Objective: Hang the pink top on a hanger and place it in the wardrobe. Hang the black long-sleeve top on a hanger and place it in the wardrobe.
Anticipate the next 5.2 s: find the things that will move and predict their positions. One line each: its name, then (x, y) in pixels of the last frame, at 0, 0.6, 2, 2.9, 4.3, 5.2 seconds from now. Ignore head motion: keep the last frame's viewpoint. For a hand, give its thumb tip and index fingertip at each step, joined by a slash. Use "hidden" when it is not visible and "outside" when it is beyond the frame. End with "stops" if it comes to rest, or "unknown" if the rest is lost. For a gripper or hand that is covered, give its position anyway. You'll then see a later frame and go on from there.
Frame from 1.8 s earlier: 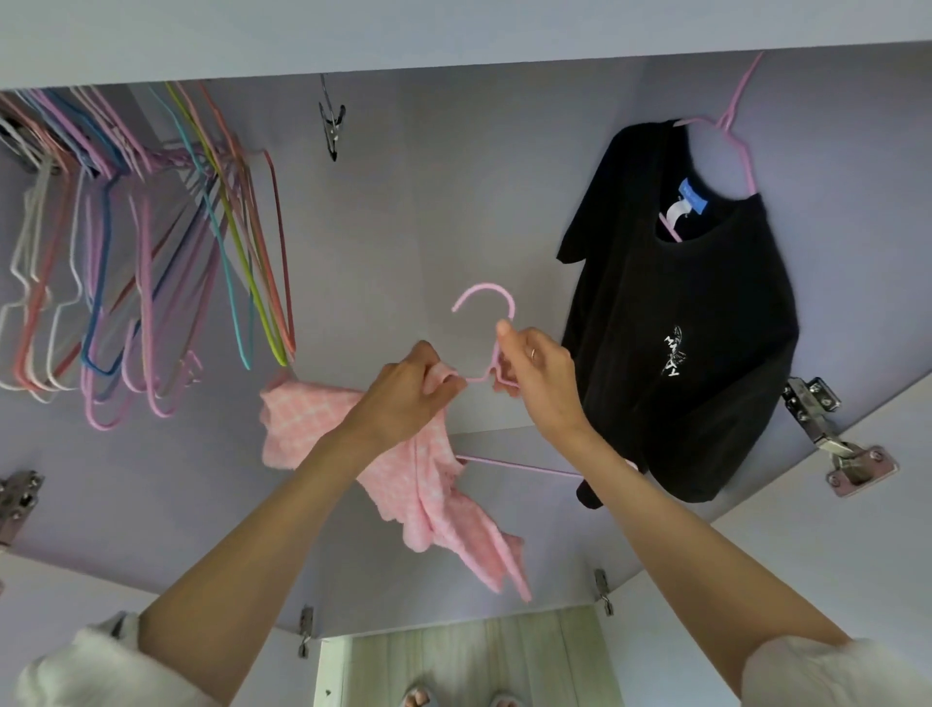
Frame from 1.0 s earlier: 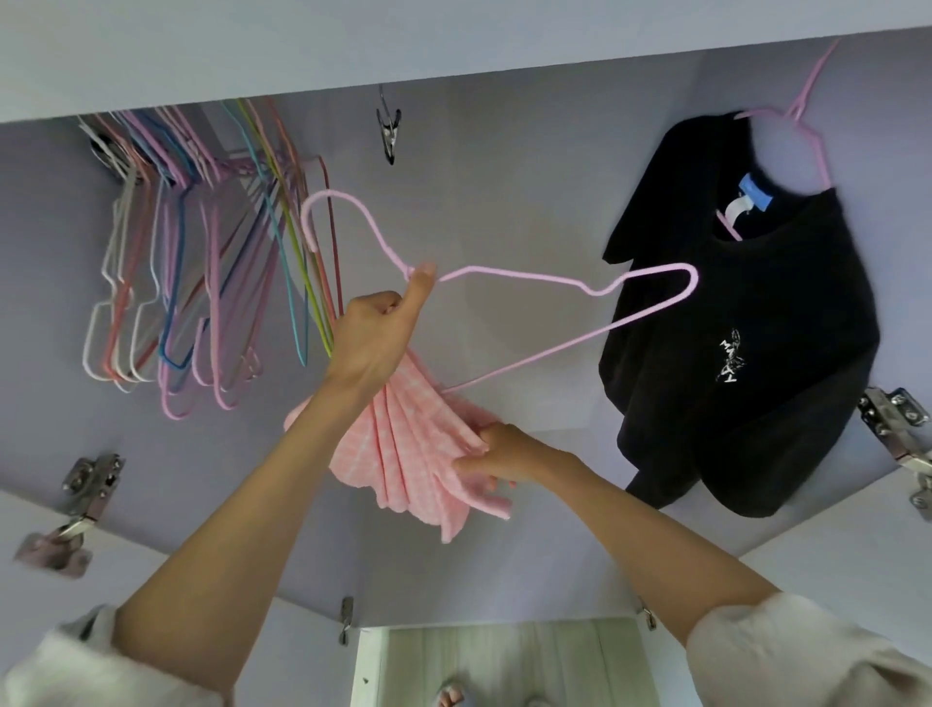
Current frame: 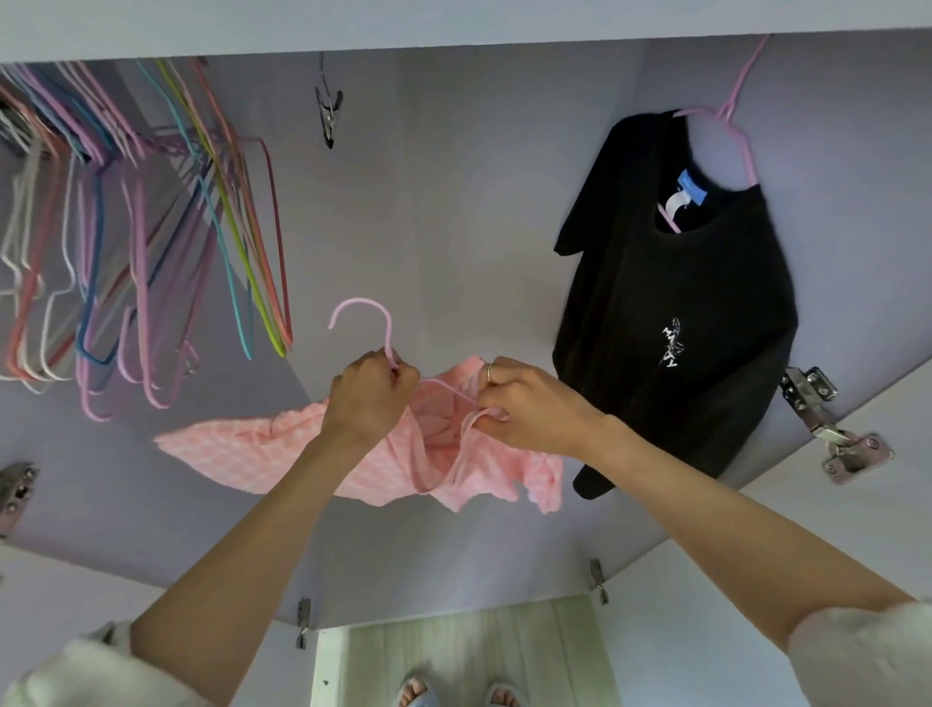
pink checked top: (408, 455) (426, 453) (664, 307) (669, 318) hidden hidden
pink plastic hanger: (405, 379) (421, 342) (716, 128) (725, 154) hidden hidden
left hand: (398, 362)/(393, 384) (394, 345)/(372, 377) (522, 188)/(602, 59) (504, 224)/(572, 67) outside outside
right hand: (476, 413)/(493, 424) (525, 353)/(545, 384) (729, 227)/(715, 248) (742, 285)/(750, 291) outside outside

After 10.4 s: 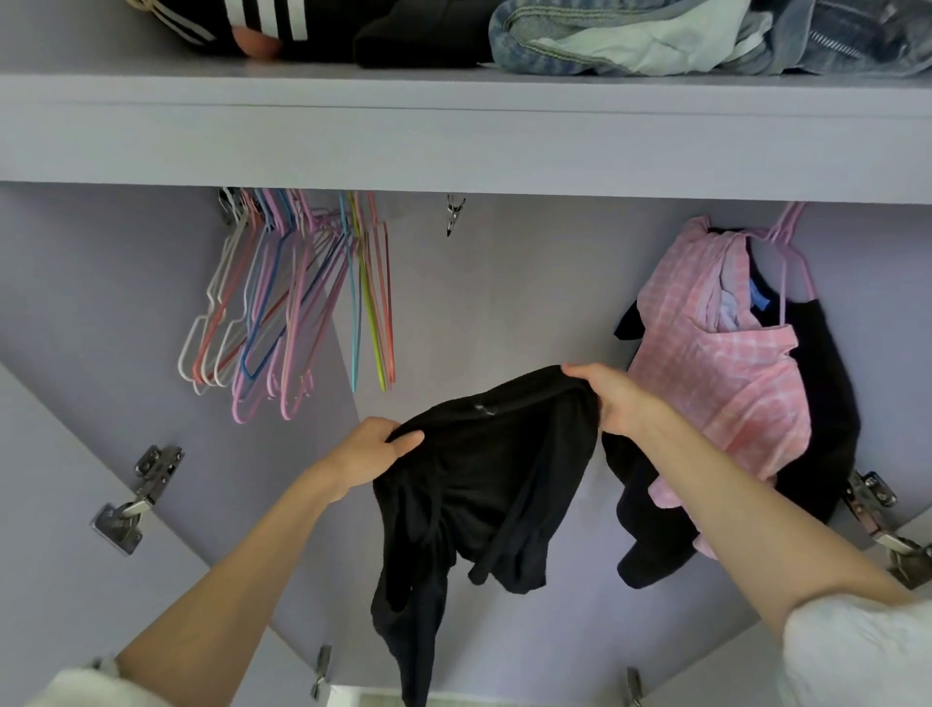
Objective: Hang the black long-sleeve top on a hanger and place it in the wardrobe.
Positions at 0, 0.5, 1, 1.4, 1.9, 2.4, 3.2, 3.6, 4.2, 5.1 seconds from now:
black long-sleeve top: (473, 481) (429, 539) (418, 508) (435, 518) (427, 527) (319, 570) (337, 569) (374, 543) (367, 550) (397, 546)
coral wire hanger: (386, 292) (386, 292) (386, 292) (386, 292) (386, 292) (377, 290) (421, 267) (433, 300) (515, 457) (458, 473)
left hand: (424, 431)/(424, 450) (437, 457)/(446, 441) (365, 452)/(368, 459) (368, 453)/(378, 461) (302, 477)/(306, 480) (307, 462)/(317, 462) (313, 451)/(306, 461) (349, 464)/(361, 451) (341, 476)/(359, 449) (434, 441)/(437, 430)
right hand: (552, 372)/(548, 384) (445, 450)/(447, 450) (453, 373)/(437, 370) (478, 433)/(484, 412) (523, 407)/(499, 395) (376, 311)/(380, 347) (445, 299)/(433, 291) (462, 339)/(459, 344) (531, 406)/(515, 436) (470, 404)/(460, 441)

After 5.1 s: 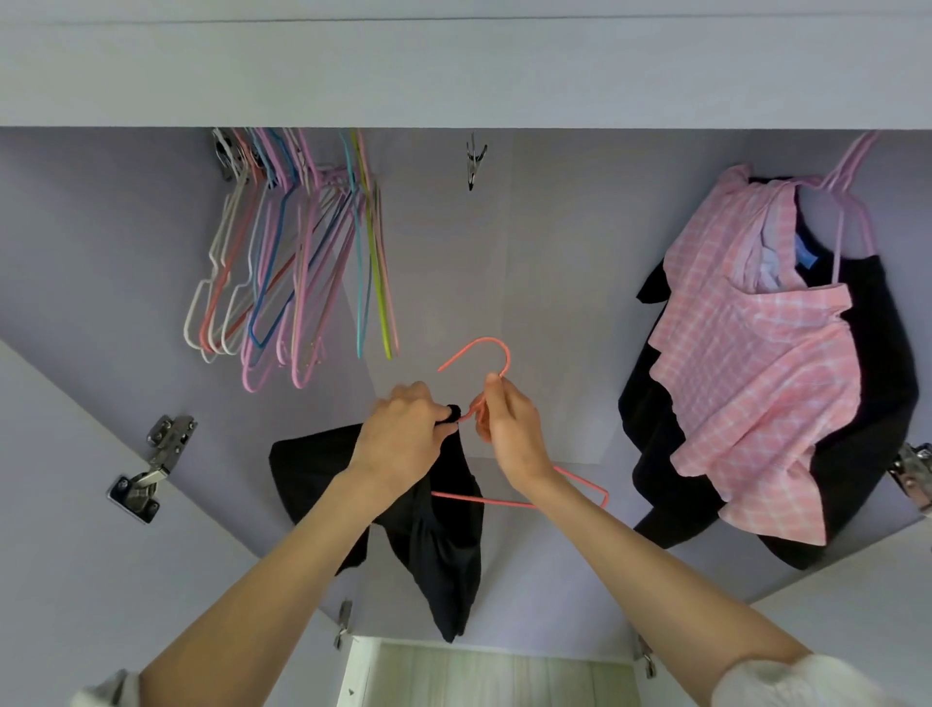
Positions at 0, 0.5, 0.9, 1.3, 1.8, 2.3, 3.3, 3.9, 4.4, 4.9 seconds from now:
black long-sleeve top: (415, 518) (421, 507) (397, 508) (420, 520) (467, 513) (479, 509) (508, 499) (583, 518) (697, 486) (777, 408)
coral wire hanger: (478, 445) (453, 390) (420, 374) (404, 432) (462, 439) (474, 414) (553, 388) (587, 380) (749, 299) (834, 216)
left hand: (452, 411)/(455, 400) (447, 364)/(440, 387) (409, 323)/(382, 374) (387, 386)/(381, 416) (446, 396)/(442, 422) (470, 366)/(465, 385) (488, 381)/(494, 388) (512, 360)/(529, 356) (618, 307)/(650, 269) (619, 204)/(729, 68)
right hand: (489, 373)/(479, 412) (485, 453)/(499, 483) (444, 442)/(458, 446) (563, 431)/(557, 426) (562, 402)/(572, 427) (530, 420)/(530, 424) (659, 393)/(669, 413) (712, 398)/(722, 415) (835, 361)/(832, 383) (898, 248)/(880, 272)

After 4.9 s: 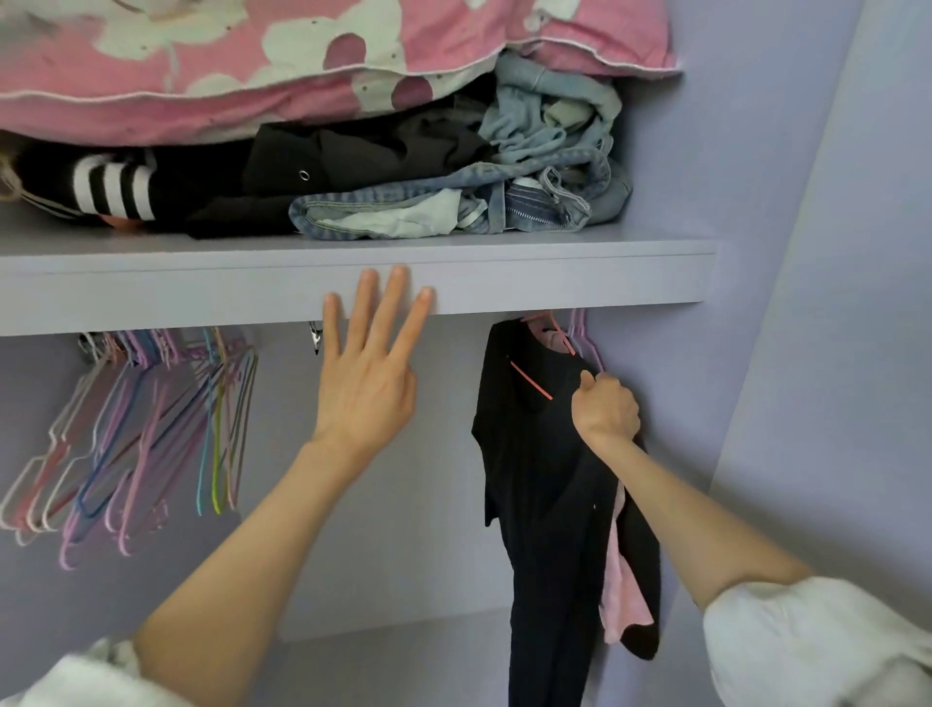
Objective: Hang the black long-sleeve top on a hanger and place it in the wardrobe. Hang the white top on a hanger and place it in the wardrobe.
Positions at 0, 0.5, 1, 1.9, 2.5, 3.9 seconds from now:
left hand: (383, 360)/(416, 284) (387, 367)/(417, 287) (408, 522)/(426, 473) outside outside outside
right hand: (591, 370)/(596, 387) (581, 398)/(589, 404) (570, 524)/(565, 537) outside outside outside

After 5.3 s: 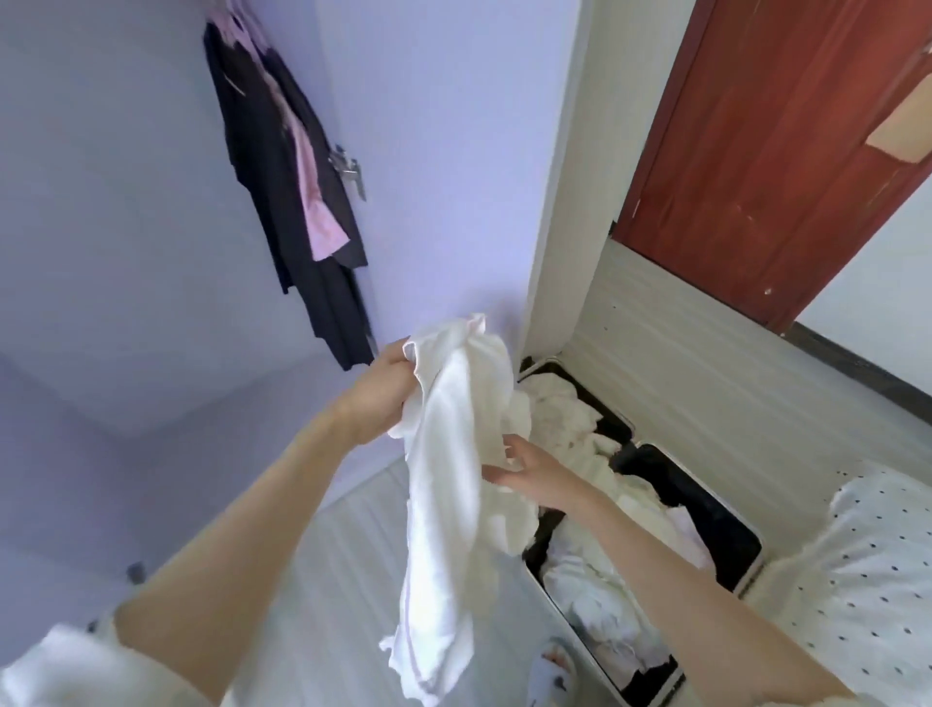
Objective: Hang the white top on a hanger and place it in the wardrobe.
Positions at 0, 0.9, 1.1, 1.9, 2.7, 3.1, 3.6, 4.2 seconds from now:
white top: (454, 481) (131, 366) (90, 313) outside outside outside outside outside
left hand: (451, 360)/(460, 379) (64, 303)/(68, 272) (43, 287)/(39, 264) outside outside outside outside outside
right hand: (476, 471)/(483, 444) (102, 248)/(87, 275) (42, 222)/(37, 242) (41, 306)/(96, 285) outside outside outside outside

